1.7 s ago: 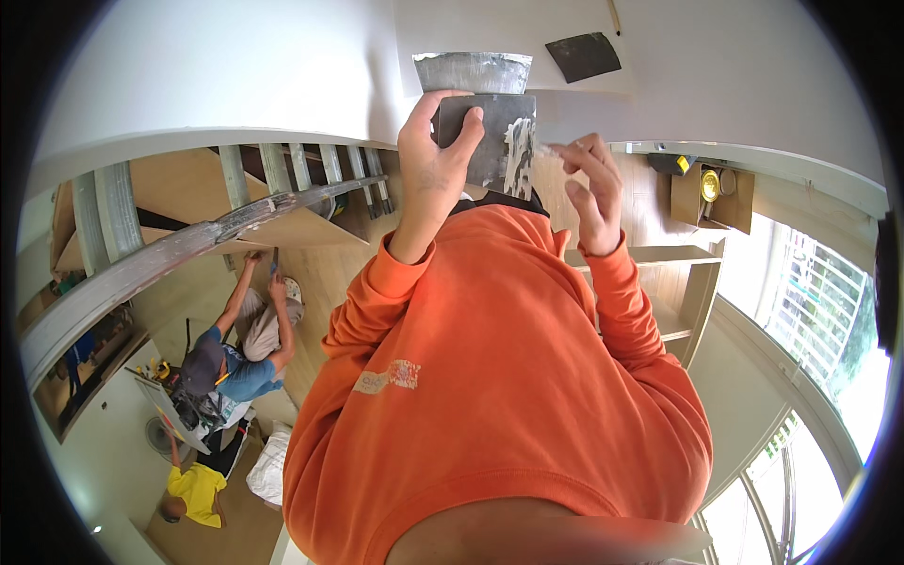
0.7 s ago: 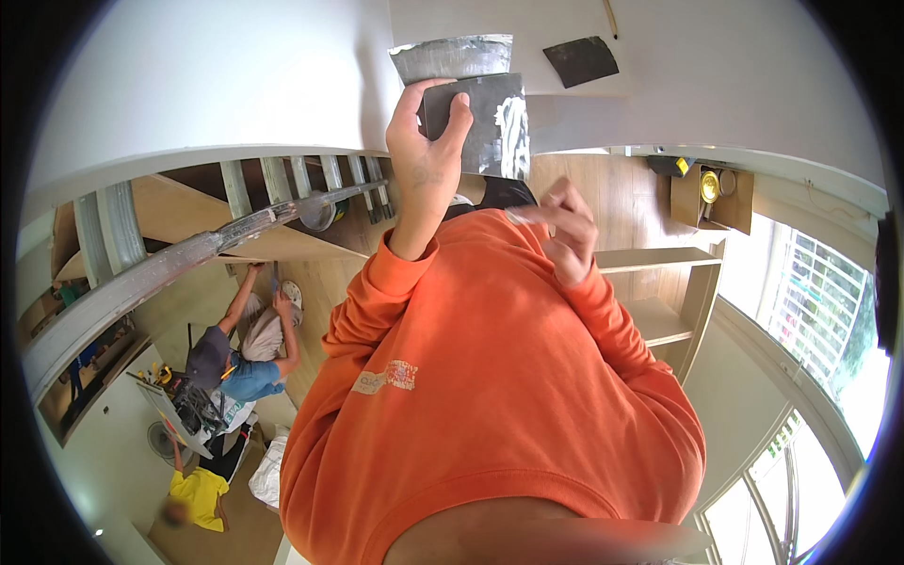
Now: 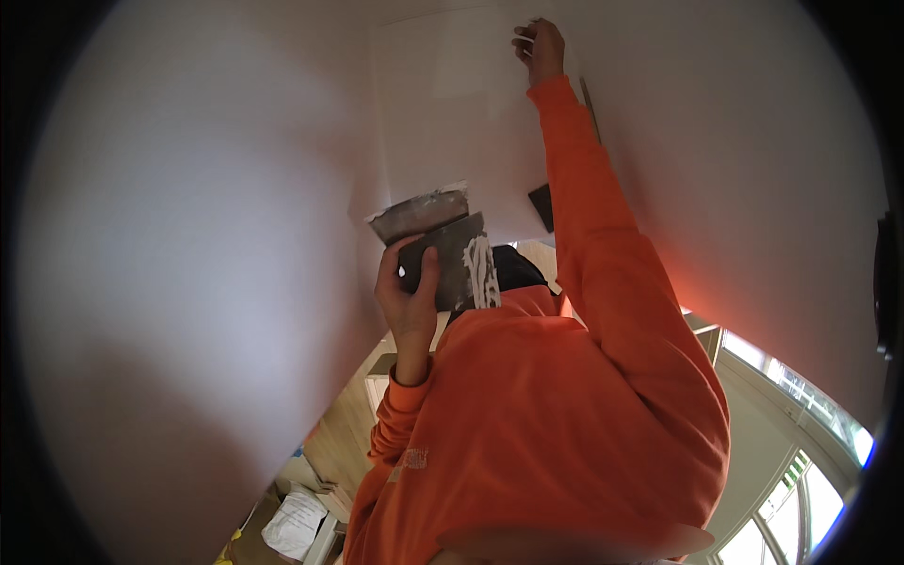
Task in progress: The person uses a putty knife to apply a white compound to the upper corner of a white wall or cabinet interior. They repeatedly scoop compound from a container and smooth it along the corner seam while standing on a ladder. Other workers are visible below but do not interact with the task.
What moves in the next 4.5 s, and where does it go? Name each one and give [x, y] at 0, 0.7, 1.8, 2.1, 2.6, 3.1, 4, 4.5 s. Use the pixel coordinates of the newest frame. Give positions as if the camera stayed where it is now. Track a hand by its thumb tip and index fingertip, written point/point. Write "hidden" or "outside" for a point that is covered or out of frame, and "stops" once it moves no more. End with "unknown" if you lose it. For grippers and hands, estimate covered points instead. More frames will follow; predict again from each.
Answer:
right hand: [533, 24]/[528, 18] [536, 42]/[547, 35] [520, 45]/[552, 42] [512, 49]/[546, 47] [502, 46]/[539, 44] [487, 46]/[505, 37] [513, 36]/[561, 47] [513, 41]/[536, 41]

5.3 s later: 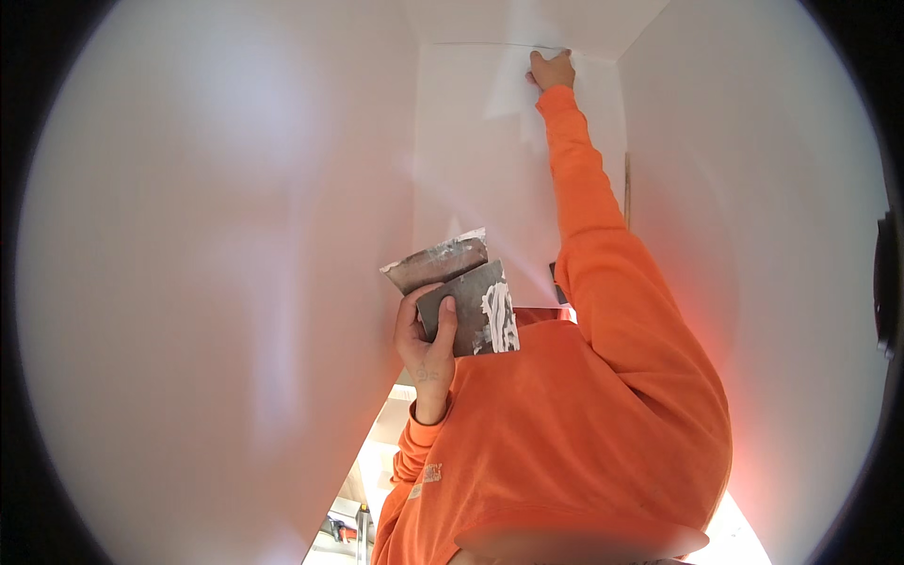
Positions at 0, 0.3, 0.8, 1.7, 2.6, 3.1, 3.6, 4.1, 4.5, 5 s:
dark square scraper blade smeared with white putty: [472, 311] [471, 306] [470, 305] [467, 305] [466, 302] [447, 288] [446, 289] [447, 285] stops
wide silver putty knife: [436, 261] [436, 256] [435, 255] [432, 255] [430, 253] [421, 232] [430, 229] [426, 227] [424, 213] [424, 222]
left hand: [450, 300]/[438, 288] [448, 295]/[438, 283] [448, 294]/[438, 281] [444, 294]/[434, 280] [443, 292]/[432, 277] [435, 271]/[427, 257] [437, 269]/[430, 255] [434, 264]/[427, 249] [430, 254]/[422, 240] [430, 261]/[424, 248]
right hand: [534, 55]/[573, 55] [527, 54]/[551, 45] [570, 46]/[605, 50] [559, 50]/[569, 41] [522, 36]/[518, 39] [532, 267]/[517, 241] [498, 331]/[478, 306] [501, 356]/[478, 334] [603, 144]/[602, 123] [611, 58]/[625, 53]

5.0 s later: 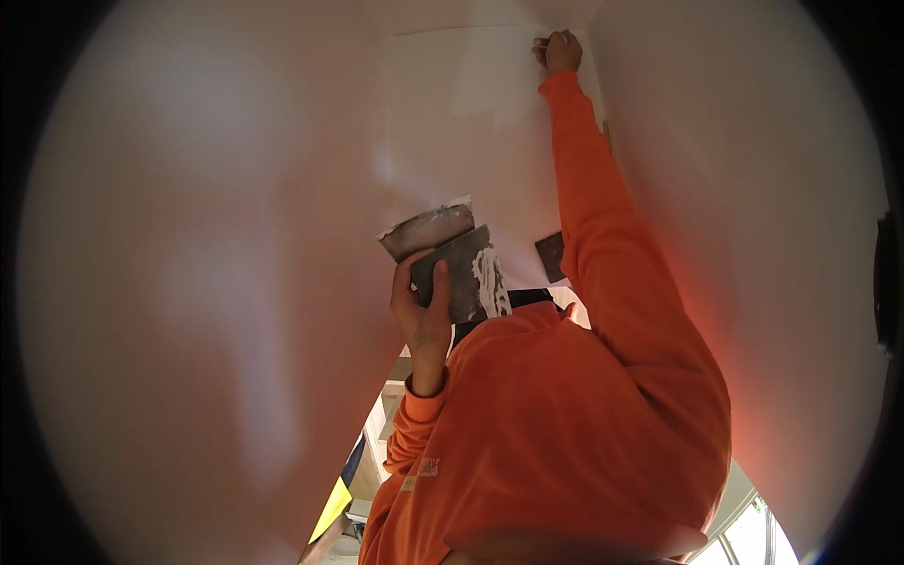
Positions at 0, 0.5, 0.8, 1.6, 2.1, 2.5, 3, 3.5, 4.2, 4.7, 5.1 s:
dark square scraper blade smeared with white putty: [462, 277] [461, 276] [461, 274] [460, 275] [458, 274] [455, 274] [454, 272] [460, 275] [484, 328] [481, 319] [480, 280]
wide silver putty knife: [427, 229] [425, 231] [425, 231] [420, 232] [419, 231] [418, 231] [419, 226] [425, 217] [484, 245] [479, 235] [464, 211]
left hand: [442, 263]/[433, 253] [439, 263]/[431, 254] [440, 264]/[431, 254] [437, 263]/[430, 254] [436, 262]/[427, 253] [435, 264]/[426, 253] [433, 258]/[425, 249] [431, 258]/[432, 242] [462, 297]/[468, 280] [458, 286]/[463, 270] [463, 258]/[460, 244]
right hand: [553, 38]/[564, 30] [538, 42]/[563, 38] [522, 41]/[562, 42] [531, 48]/[566, 48] [501, 42]/[507, 46] [513, 68]/[510, 63] [528, 153]/[532, 127] [520, 233]/[528, 187] [511, 247]/[482, 217] [499, 245]/[476, 205] [516, 222]/[533, 176]

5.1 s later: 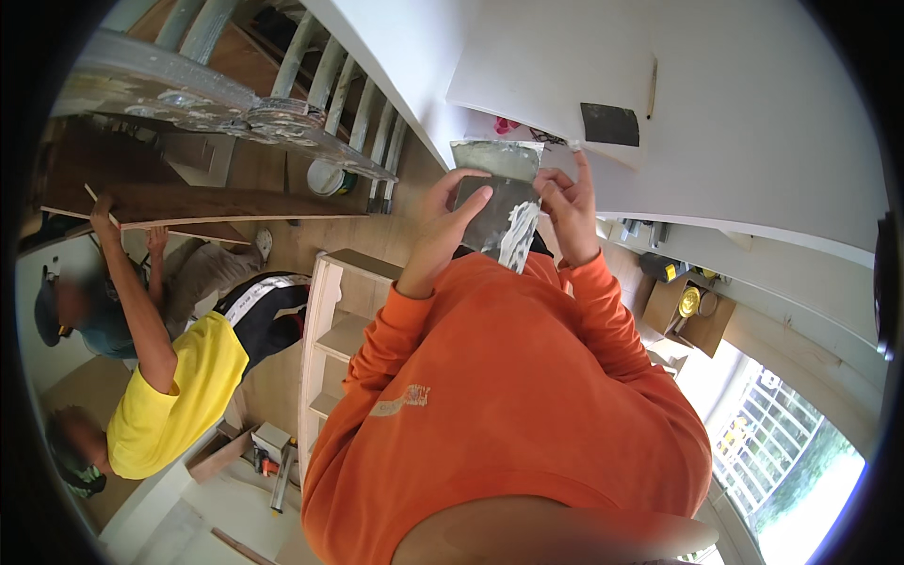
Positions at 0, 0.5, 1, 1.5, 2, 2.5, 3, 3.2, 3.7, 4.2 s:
dark square scraper blade smeared with white putty: [497, 220] [509, 162] [551, 151] [477, 316] [464, 344] [405, 342] [417, 341] [425, 336] [430, 335] [438, 343]
wide silver putty knife: [497, 158] [493, 127] [493, 118] [496, 134] stops
small white putty bucket with green and yellow label: [329, 177] [329, 177] [329, 177] [329, 177] [329, 177] [329, 177] [329, 177] [326, 177] [322, 200] [315, 298]
left hand: [488, 193]/[487, 181] [490, 137]/[490, 130] [516, 136]/[505, 123] [466, 330]/[462, 327] [451, 366]/[450, 361] [394, 354]/[395, 354] [409, 354]/[412, 352] [417, 348]/[420, 347] [423, 350]/[427, 350] [442, 361]/[446, 362]
right hand: [546, 177]/[572, 146] [588, 141]/[625, 132] [546, 218]/[545, 194] [513, 228]/[500, 222] [521, 241]/[496, 232] [457, 243]/[440, 233] [340, 197]/[341, 178] [322, 184]/[326, 162] [318, 188]/[322, 169] [302, 294]/[282, 282]

